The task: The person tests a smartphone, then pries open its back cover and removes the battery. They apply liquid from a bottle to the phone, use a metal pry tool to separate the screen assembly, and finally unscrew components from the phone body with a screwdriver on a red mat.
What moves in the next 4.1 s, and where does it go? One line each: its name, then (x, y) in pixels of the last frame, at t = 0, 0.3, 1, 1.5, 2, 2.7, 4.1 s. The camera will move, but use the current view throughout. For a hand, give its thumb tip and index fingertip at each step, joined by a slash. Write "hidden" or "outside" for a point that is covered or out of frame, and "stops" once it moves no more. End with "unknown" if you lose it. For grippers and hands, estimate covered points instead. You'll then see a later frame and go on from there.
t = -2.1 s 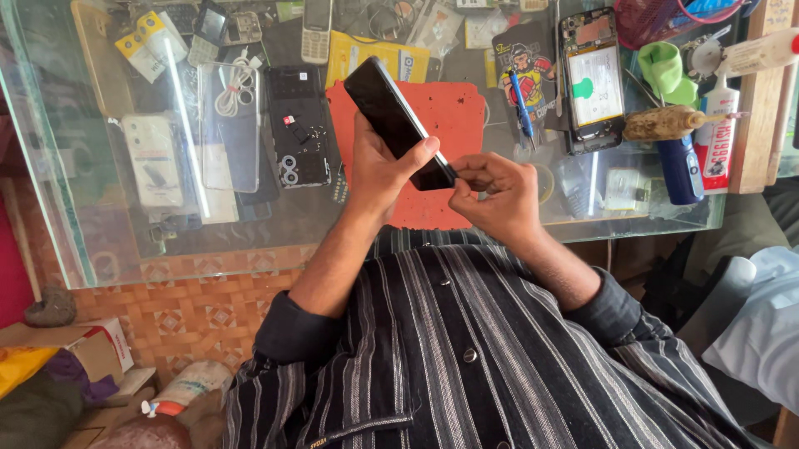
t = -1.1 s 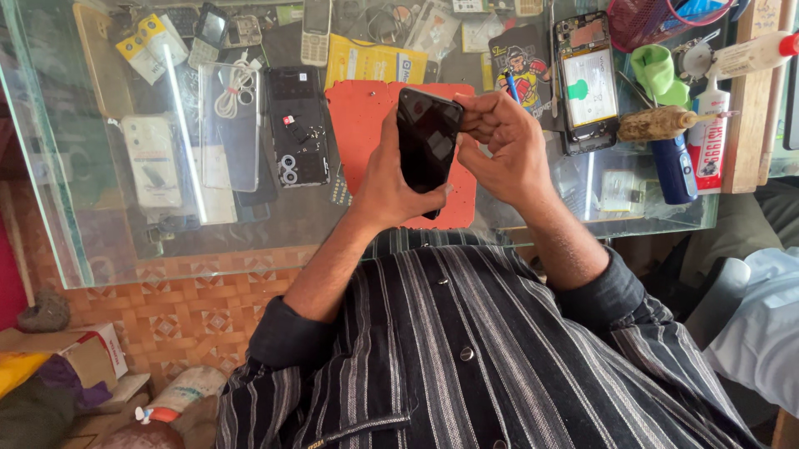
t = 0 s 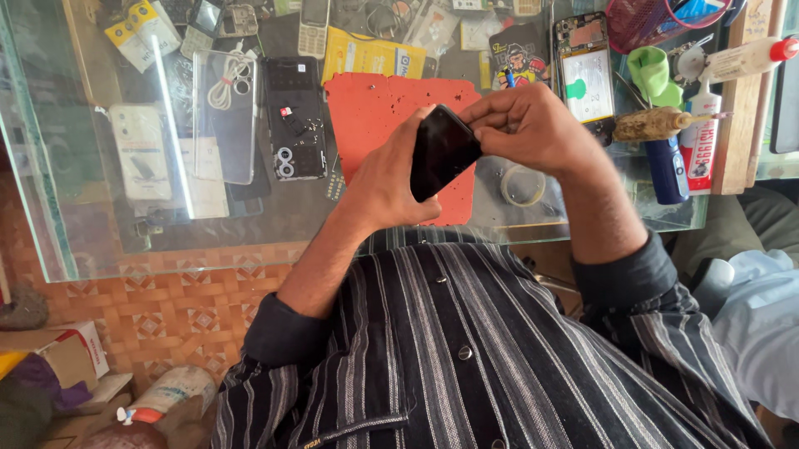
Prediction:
black smartphone: (442, 152) (451, 166) (456, 179) (425, 150) (395, 158) (399, 155) (406, 171)
left hand: (432, 196)/(425, 105) (436, 214)/(444, 118) (434, 222)/(448, 131) (438, 195)/(398, 96) (398, 174)/(414, 128) (402, 178)/(419, 131) (384, 174)/(430, 157)
right hand: (479, 134)/(461, 123) (481, 145)/(457, 112) (475, 140)/(472, 141) (466, 143)/(452, 111) (413, 118)/(406, 80) (423, 114)/(417, 79) (428, 148)/(446, 107)

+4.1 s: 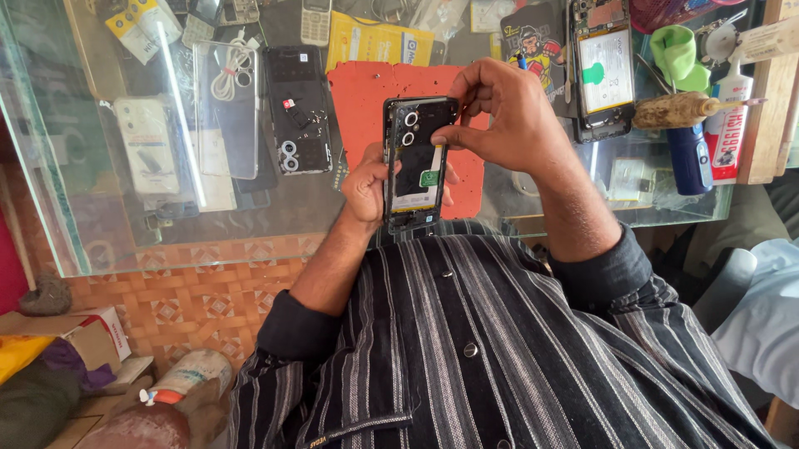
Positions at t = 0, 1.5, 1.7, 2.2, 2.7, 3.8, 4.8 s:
black smartphone: (413, 162) (406, 157) (396, 151) (248, 197) (283, 172) (368, 127) (383, 134)
black phone back frame cover: (421, 162) (428, 161) (452, 163) (338, 90) (299, 85) (295, 99) (295, 99)
left hand: (391, 165)/(439, 146) (390, 153)/(427, 133) (374, 147)/(409, 121) (188, 206)/(223, 156) (212, 179)/(275, 130) (317, 128)/(367, 74) (391, 130)/(371, 85)
right hand: (436, 138)/(455, 95) (464, 109)/(464, 91) (486, 96)/(480, 82) (385, 113)/(384, 110) (353, 170)/(333, 145) (442, 165)/(437, 159) (439, 180)/(433, 168)

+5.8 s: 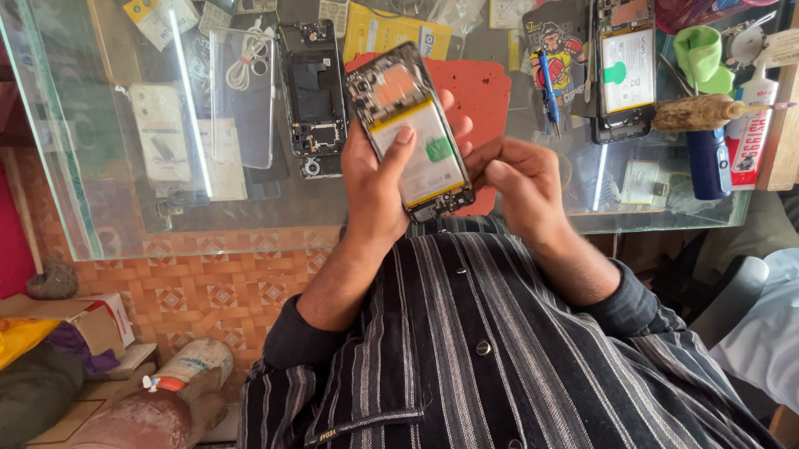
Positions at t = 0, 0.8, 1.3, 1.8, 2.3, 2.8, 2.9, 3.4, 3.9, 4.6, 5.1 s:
black smartphone: (409, 132) (449, 139) (446, 146) (427, 116) (405, 120) (399, 117) (402, 117) (425, 109) (432, 108) (437, 108) (443, 110)
grimy brown squeeze bottle: (693, 114) (693, 114) (693, 114) (693, 114) (693, 114) (692, 115) (688, 115) (577, 139) (566, 157) (563, 155) (606, 149)
left hand: (408, 130)/(406, 93) (455, 158)/(449, 122) (455, 151)/(450, 122) (398, 99)/(395, 65) (405, 91)/(395, 66) (403, 86)/(390, 59) (406, 89)/(394, 63) (433, 102)/(421, 82) (438, 105)/(430, 82) (441, 104)/(434, 82) (448, 108)/(439, 83)
right hand: (489, 165)/(468, 158) (475, 139)/(483, 130) (484, 138)/(498, 128) (437, 173)/(455, 156) (539, 96)/(553, 85) (650, 123)/(725, 105) (654, 125)/(712, 100) (553, 148)/(597, 114) (535, 156)/(585, 126) (533, 157)/(583, 127) (563, 152)/(644, 112)

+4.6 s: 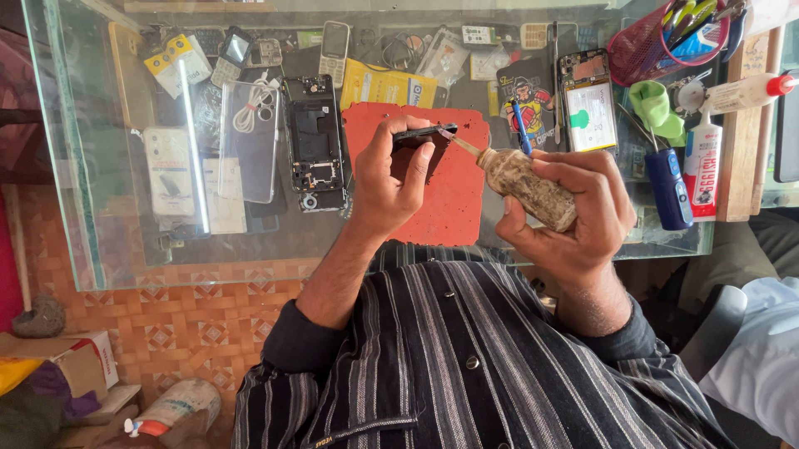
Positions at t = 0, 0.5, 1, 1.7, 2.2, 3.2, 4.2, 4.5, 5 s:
black smartphone: (423, 148) (429, 150) (428, 149) (409, 150) (395, 157) (390, 159) (396, 159) (399, 158) (421, 168)
grimy brown squeeze bottle: (531, 188) (565, 183) (552, 175) (516, 180) (576, 165) (656, 142) stops
long metal pry tool: (556, 82) (556, 82) (556, 82) (556, 82) (556, 82) (556, 82) (569, 69) (586, 80) (588, 180)
left hand: (427, 145)/(420, 126) (433, 149)/(424, 127) (434, 149)/(425, 127) (416, 140)/(406, 120) (389, 131)/(382, 126) (374, 142)/(367, 131) (379, 146)/(378, 132) (389, 148)/(385, 128) (433, 163)/(412, 145)
right hand: (508, 191)/(550, 165) (533, 186)/(598, 152) (522, 179)/(580, 147) (495, 183)/(537, 156) (569, 189)/(603, 173) (653, 155)/(684, 161) (559, 107)/(556, 121) (524, 144)/(522, 146) (496, 173)/(500, 167)

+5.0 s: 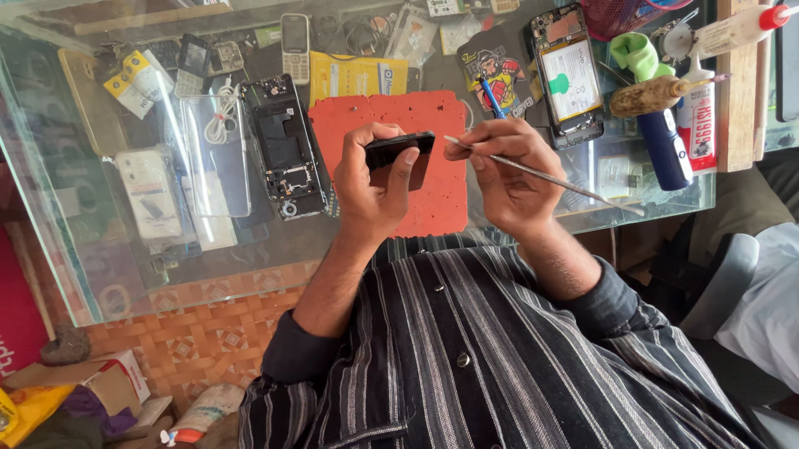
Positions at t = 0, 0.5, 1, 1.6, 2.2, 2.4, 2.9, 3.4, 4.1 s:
black smartphone: (402, 157) (403, 158) (403, 158) (412, 158) (414, 162) (412, 165) (388, 158) (378, 162) (376, 164)
long metal pry tool: (544, 177) (537, 172) (526, 182) (519, 193) (523, 155) (529, 141) (496, 129) (460, 111) (471, 109)
left hand: (413, 150)/(389, 134) (414, 152)/(391, 137) (413, 153)/(392, 138) (394, 141)/(393, 147) (394, 143)/(392, 152) (395, 141)/(392, 142) (403, 147)/(384, 131) (368, 130)/(347, 125) (375, 118)/(346, 126)
right hand: (478, 153)/(481, 146) (475, 152)/(483, 147) (465, 153)/(475, 155) (464, 148)/(470, 159) (466, 152)/(479, 152) (463, 154)/(477, 150) (428, 139)/(440, 136) (394, 127)/(406, 123) (396, 134)/(407, 128)

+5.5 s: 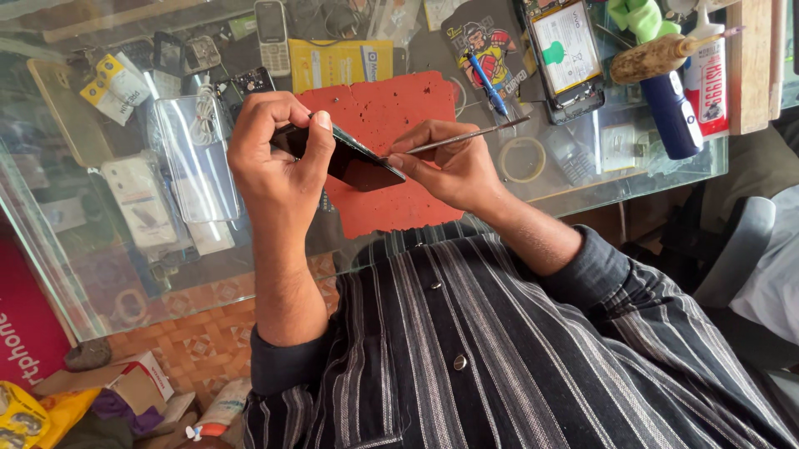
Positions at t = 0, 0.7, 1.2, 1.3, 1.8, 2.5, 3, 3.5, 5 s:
black smartphone: (346, 157) (344, 155) (343, 154) (343, 154) (335, 154) (378, 165) (416, 181) (421, 184) (409, 195)
long metal pry tool: (454, 138) (460, 149) (463, 148) (463, 149) (466, 152) (535, 168) (557, 187) (538, 159) (530, 81)
left hand: (322, 113)/(303, 123) (314, 113)/(295, 122) (318, 110)/(298, 119) (317, 110)/(297, 120) (301, 109)/(283, 120) (417, 166)/(391, 159) (460, 186)/(390, 164) (459, 202)/(398, 168) (411, 226)/(412, 157)
right hand: (396, 160)/(400, 154) (404, 170)/(406, 164) (409, 171)/(411, 166) (408, 172)/(410, 167) (411, 176)/(415, 171) (468, 172)/(479, 168) (453, 174)/(468, 173) (435, 171)/(446, 164) (439, 150)/(451, 138)

